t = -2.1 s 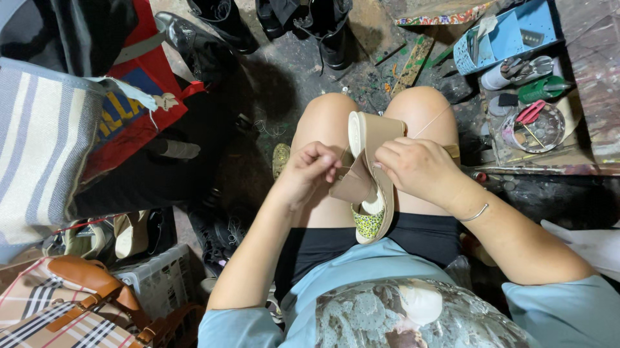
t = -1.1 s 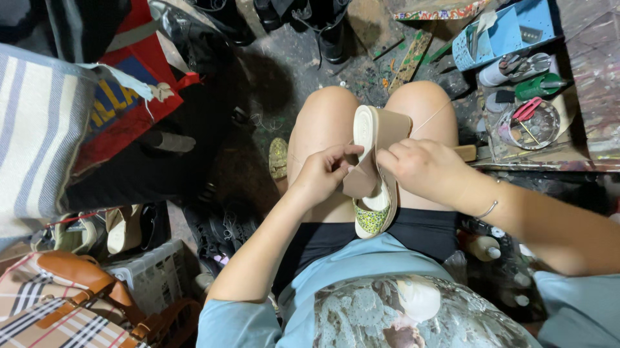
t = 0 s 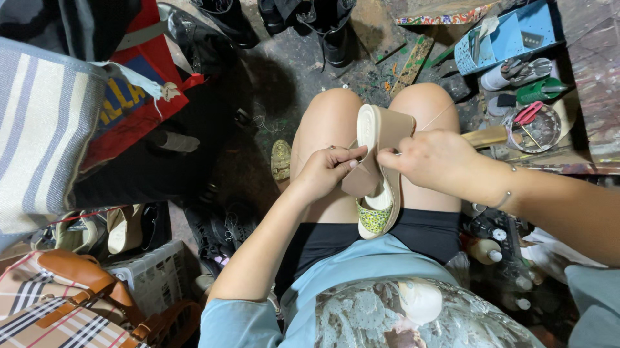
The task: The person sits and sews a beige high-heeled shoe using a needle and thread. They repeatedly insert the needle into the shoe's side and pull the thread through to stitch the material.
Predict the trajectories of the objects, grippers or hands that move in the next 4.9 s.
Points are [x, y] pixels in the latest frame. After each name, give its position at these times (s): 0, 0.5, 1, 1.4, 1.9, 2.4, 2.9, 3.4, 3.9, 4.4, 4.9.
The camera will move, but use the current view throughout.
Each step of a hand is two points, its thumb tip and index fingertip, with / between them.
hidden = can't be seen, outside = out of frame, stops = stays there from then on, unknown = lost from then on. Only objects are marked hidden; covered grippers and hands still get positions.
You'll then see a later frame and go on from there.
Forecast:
wooden-handled sewing awl: [455, 144] [492, 152] [449, 163] [454, 164] [462, 166] [451, 155] [440, 143] [462, 140] [454, 158] [464, 160] [458, 170]
white sewing thread: [426, 126] [401, 154] [384, 155] [383, 157] [380, 150] [382, 161] [379, 164] [384, 162] [383, 165] [380, 163] [381, 159]
left hand: [357, 164]/[366, 151] [357, 163]/[364, 154] [335, 152]/[331, 156] [335, 153]/[332, 155] [336, 155]/[334, 154] [337, 153]/[336, 155] stops
right hand: [405, 157]/[399, 157] [434, 158]/[435, 154] [385, 192]/[391, 157] [381, 164]/[384, 162] [392, 163]/[382, 146] [386, 173]/[392, 168] [380, 191]/[395, 171] [399, 190]/[411, 173] [395, 191]/[401, 184] [392, 191]/[396, 174] [390, 186]/[387, 160]

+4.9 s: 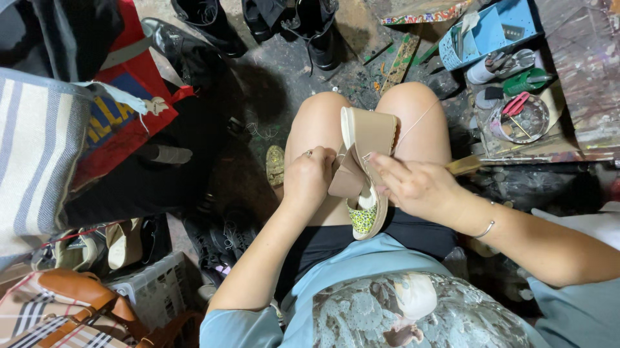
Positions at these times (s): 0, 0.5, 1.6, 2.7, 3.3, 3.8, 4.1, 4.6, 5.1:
wooden-handled sewing awl: [448, 169] [483, 149] [430, 144] [561, 137] [422, 143] [418, 145] [417, 147] [406, 145] [402, 147]
white sewing thread: [372, 161] [379, 157] [369, 146] [371, 154] [378, 147] [374, 153] [374, 153] [370, 153] [419, 110]
left hand: [330, 155]/[329, 157] [330, 157]/[323, 160] [323, 152]/[324, 142] [222, 138]/[221, 137] [348, 157]/[349, 145] [349, 158]/[350, 147] [349, 158]/[350, 147] [351, 154]/[353, 149] [351, 153]/[351, 147]
right hand: [382, 188]/[377, 162] [428, 147]/[419, 139] [372, 154]/[373, 147] [507, 103]/[510, 104] [412, 153]/[387, 139] [428, 149]/[382, 145] [428, 154]/[383, 145] [410, 155]/[370, 148] [402, 153]/[368, 150]

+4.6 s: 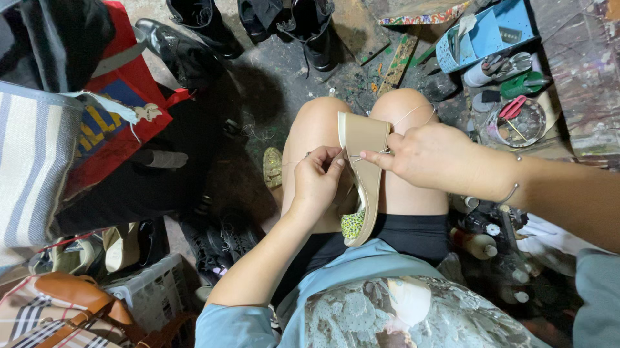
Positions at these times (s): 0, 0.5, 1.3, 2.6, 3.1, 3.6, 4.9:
wooden-handled sewing awl: [395, 152] [392, 153] [391, 158] [410, 153] [410, 156] [424, 154] [485, 150]
white sewing thread: [361, 159] [410, 115] [412, 117] [356, 158] [409, 132] [410, 133] [385, 156]
left hand: [342, 160]/[344, 154] [342, 159]/[342, 152] [331, 147]/[336, 146] [317, 155]/[319, 158] [335, 164]/[338, 159] [341, 171]/[347, 151] [347, 171]/[355, 156]
right hand: [400, 162]/[360, 154] [392, 159]/[358, 156] [387, 166]/[359, 159] [368, 160]/[368, 157] [364, 163]/[361, 157] [377, 164]/[374, 163] [424, 154]/[424, 153]

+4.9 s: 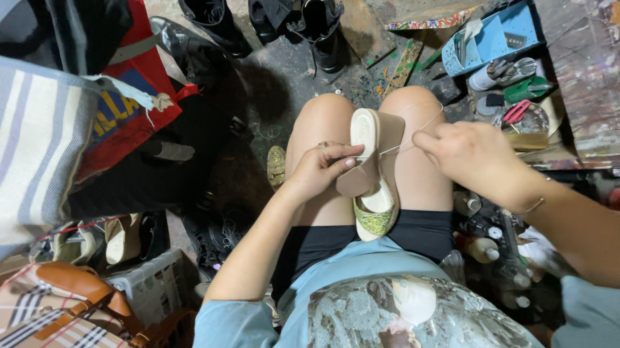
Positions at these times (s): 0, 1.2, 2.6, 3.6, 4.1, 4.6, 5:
beige wedge sandal: [374, 173] [362, 171] [363, 173] [365, 171] [372, 168] [372, 160] [372, 159]
wooden-handled sewing awl: [492, 142] [432, 147] [433, 150] [439, 140] [433, 127] stops
white sewing thread: [392, 149] [365, 155] [367, 153] [371, 150] [333, 138] [350, 139] [349, 132]
left hand: [354, 163]/[362, 149] [331, 155]/[325, 156] [330, 157]/[327, 158] [330, 155]/[325, 154] [301, 131]/[298, 134] [342, 143]/[343, 139] [336, 126]/[325, 132]
right hand: [431, 146]/[431, 145] [378, 152]/[377, 150] [381, 158]/[375, 152] [385, 147]/[382, 144] [371, 143]/[376, 139] [372, 140]/[374, 134] [372, 143]/[373, 135]

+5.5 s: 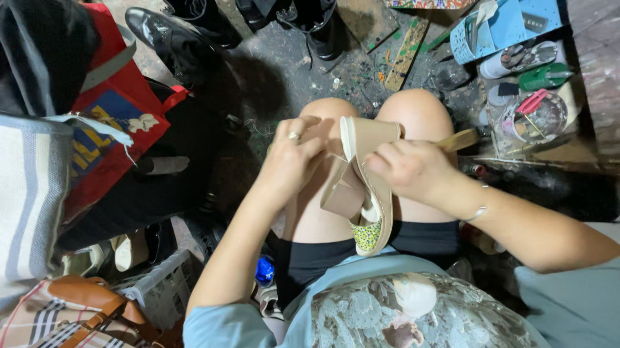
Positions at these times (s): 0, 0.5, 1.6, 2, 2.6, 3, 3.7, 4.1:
wooden-handled sewing awl: [444, 146] [531, 119] [403, 164] [402, 164] [403, 167] [396, 164] [387, 163] [385, 161]
white sewing thread: [337, 156] [364, 163] [362, 172] [361, 172] [363, 171] [364, 169] hidden hidden
left hand: [323, 157]/[323, 148] [234, 152]/[234, 149] [340, 181]/[337, 164] [341, 180]/[338, 163] [343, 179]/[343, 163] [347, 173]/[347, 160] [349, 170]/[348, 159] [344, 166]/[347, 156]
right hand: [383, 166]/[376, 160] [506, 116]/[519, 112] [420, 170]/[367, 168] [418, 169]/[369, 167] [419, 176]/[368, 166] [405, 175]/[366, 164] [393, 173]/[357, 162] [393, 169]/[357, 161]

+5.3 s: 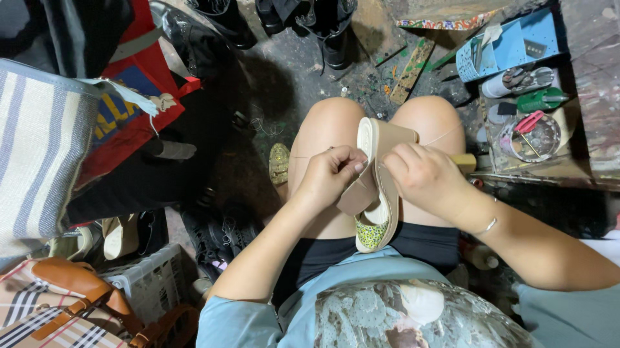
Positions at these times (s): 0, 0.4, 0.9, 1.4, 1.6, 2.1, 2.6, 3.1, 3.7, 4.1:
wooden-handled sewing awl: [441, 163] [441, 168] [450, 165] [461, 150] [477, 154] [480, 163] [454, 174] [454, 174] hidden hidden
white sewing thread: [436, 138] [435, 142] [435, 137] [437, 137] [394, 163] [399, 170] [387, 167] [379, 160] [391, 169] [404, 176]
left hand: [361, 167]/[364, 162] [362, 167]/[365, 154] [364, 170]/[370, 149] [360, 164]/[367, 149] [363, 165]/[366, 158] [374, 176]/[371, 173] [365, 167]/[360, 164] [362, 165]/[359, 160] [367, 173]/[365, 169] [380, 178]/[376, 174]
right hand: [396, 171]/[395, 167] [397, 171]/[395, 166] [402, 170]/[398, 167] [408, 163]/[398, 163] [420, 166]/[413, 165] [418, 176]/[416, 170] [390, 175]/[398, 166] [384, 165]/[389, 161] [402, 176]/[404, 170] [416, 185]/[416, 178]

